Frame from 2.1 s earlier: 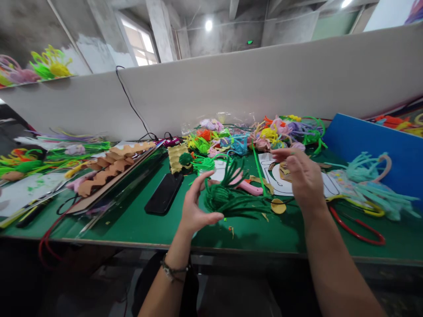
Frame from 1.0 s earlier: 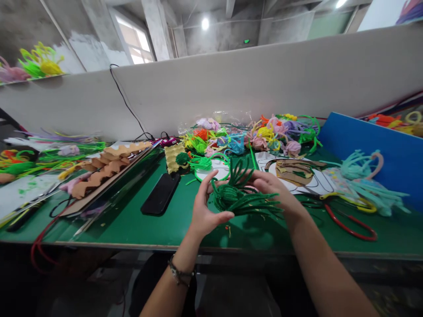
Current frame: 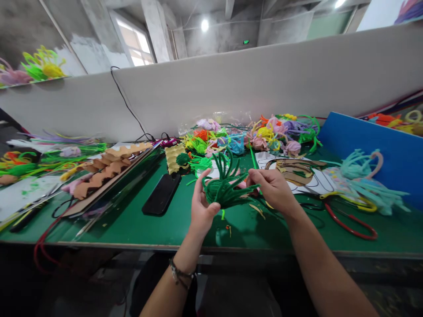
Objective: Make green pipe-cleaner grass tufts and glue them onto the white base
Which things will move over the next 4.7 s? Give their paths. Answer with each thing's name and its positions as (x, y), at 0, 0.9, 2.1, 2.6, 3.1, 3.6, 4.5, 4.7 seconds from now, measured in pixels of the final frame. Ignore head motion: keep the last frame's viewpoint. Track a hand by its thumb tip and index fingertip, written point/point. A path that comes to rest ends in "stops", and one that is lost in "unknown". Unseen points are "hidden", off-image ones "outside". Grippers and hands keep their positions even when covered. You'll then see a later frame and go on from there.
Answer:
dark green pipe-cleaner tuft: (221, 189) (200, 179) (176, 167) (173, 169) (179, 166) (226, 200) (246, 187) (237, 192)
round white base with green rim: (213, 170) hidden (209, 171) (207, 173) (205, 207) (198, 205) (208, 211) (206, 207)
pink hot glue gun: (243, 184) (240, 183) (253, 168) stops
left hand: (218, 206)/(210, 171) (204, 185)/(184, 171) (171, 174)/(162, 168) (169, 176)/(158, 169) (175, 177)/(165, 166) (229, 216)/(222, 183) (212, 190)/(211, 192) (202, 182)/(200, 180)
right hand: (248, 169)/(250, 191) (244, 188)/(246, 190) (221, 181)/(218, 181) (215, 183)/(212, 182) (218, 229)/(213, 226) (222, 212)/(223, 194) (246, 191)/(244, 181) (236, 196)/(234, 187)

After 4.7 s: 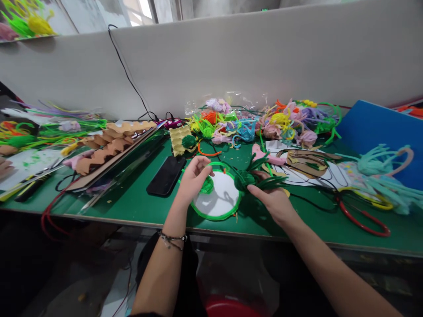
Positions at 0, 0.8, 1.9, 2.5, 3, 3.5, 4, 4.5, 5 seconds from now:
dark green pipe-cleaner tuft: (248, 180) (234, 182) (228, 182) (231, 188) (231, 182) (233, 182) (228, 179) stops
left hand: (212, 166)/(210, 164) (204, 163)/(203, 167) (211, 186)/(209, 177) (217, 182)/(212, 185) (217, 175)/(216, 181) (216, 172)/(214, 183) (215, 171)/(214, 180) stops
right hand: (247, 184)/(244, 174) (235, 189)/(236, 182) (243, 191)/(236, 185) (252, 174)/(238, 186) (229, 192)/(229, 186) (234, 189)/(236, 178) (258, 178)/(257, 175) (256, 176)/(254, 180) (253, 179)/(249, 177)

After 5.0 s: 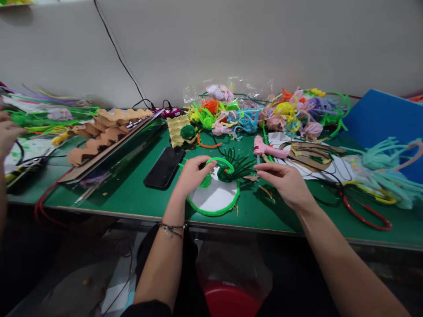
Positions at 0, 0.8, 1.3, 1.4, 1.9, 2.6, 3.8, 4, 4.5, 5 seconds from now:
left hand: (216, 162)/(215, 171) (218, 169)/(219, 173) (216, 168)/(218, 173) (216, 167)/(218, 173) (216, 166)/(218, 171) (209, 156)/(213, 163) (208, 154)/(212, 159) (204, 154)/(209, 151) (215, 159)/(217, 147) (223, 159)/(219, 163)
right hand: (256, 172)/(253, 170) (249, 170)/(247, 167) (256, 170)/(255, 163) (258, 171)/(258, 163) (264, 161)/(259, 166) (260, 163)/(249, 163) (219, 166)/(217, 166) (229, 161)/(223, 161) (230, 157)/(230, 164) (230, 157)/(228, 158)

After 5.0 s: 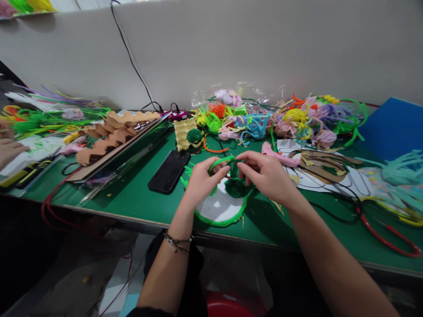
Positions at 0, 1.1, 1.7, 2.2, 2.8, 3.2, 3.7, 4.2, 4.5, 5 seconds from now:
pink hot glue gun: (276, 156) (276, 156) (276, 156) (276, 156) (276, 156) (276, 156) (276, 156) (276, 156) (271, 154) (284, 146)
left hand: (230, 167)/(226, 171) (218, 157)/(219, 161) (218, 156)/(219, 160) (228, 164)/(229, 167) (226, 170)/(228, 168) (220, 159)/(219, 177) (222, 156)/(219, 178) (213, 152)/(212, 172) (213, 151)/(211, 172) (203, 153)/(204, 172)
right hand: (237, 166)/(235, 166) (241, 170)/(233, 166) (235, 166)/(230, 167) (239, 166)/(231, 165) (237, 166)/(234, 163) (231, 168)/(231, 165) (229, 167)/(229, 164) (282, 149)/(281, 145) (273, 161)/(272, 156) (285, 151)/(285, 153)

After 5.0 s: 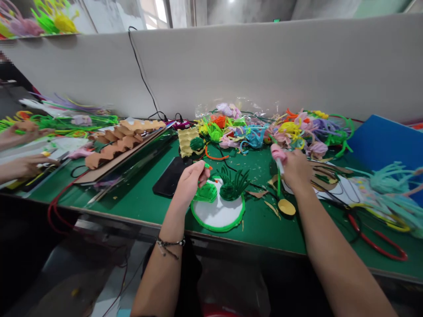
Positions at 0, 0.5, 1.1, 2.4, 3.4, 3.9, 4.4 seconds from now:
pink hot glue gun: (280, 155) (278, 160) (275, 173) (271, 173) (276, 171) (278, 163) (272, 165)
left hand: (208, 159)/(208, 177) (209, 160)/(212, 174) (217, 167)/(220, 180) (221, 173)/(222, 185) (217, 172)/(220, 184) (212, 167)/(214, 181) (208, 164)/(210, 178)

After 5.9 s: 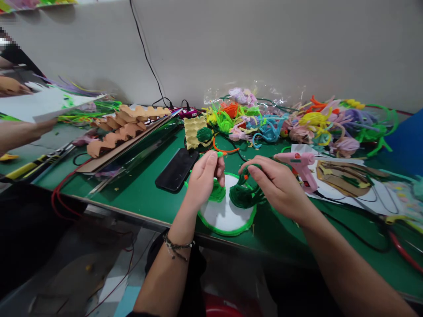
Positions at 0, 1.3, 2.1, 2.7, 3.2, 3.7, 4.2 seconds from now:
left hand: (219, 150)/(222, 167) (226, 150)/(228, 167) (227, 152)/(231, 166) (230, 154)/(234, 164) (233, 158)/(243, 160) (222, 161)/(214, 177) (226, 172)/(215, 183)
right hand: (248, 167)/(240, 176) (247, 168)/(259, 172) (238, 180)/(235, 181) (238, 172)/(237, 183) (233, 178)/(231, 173) (250, 165)/(246, 165) (247, 169)/(242, 170)

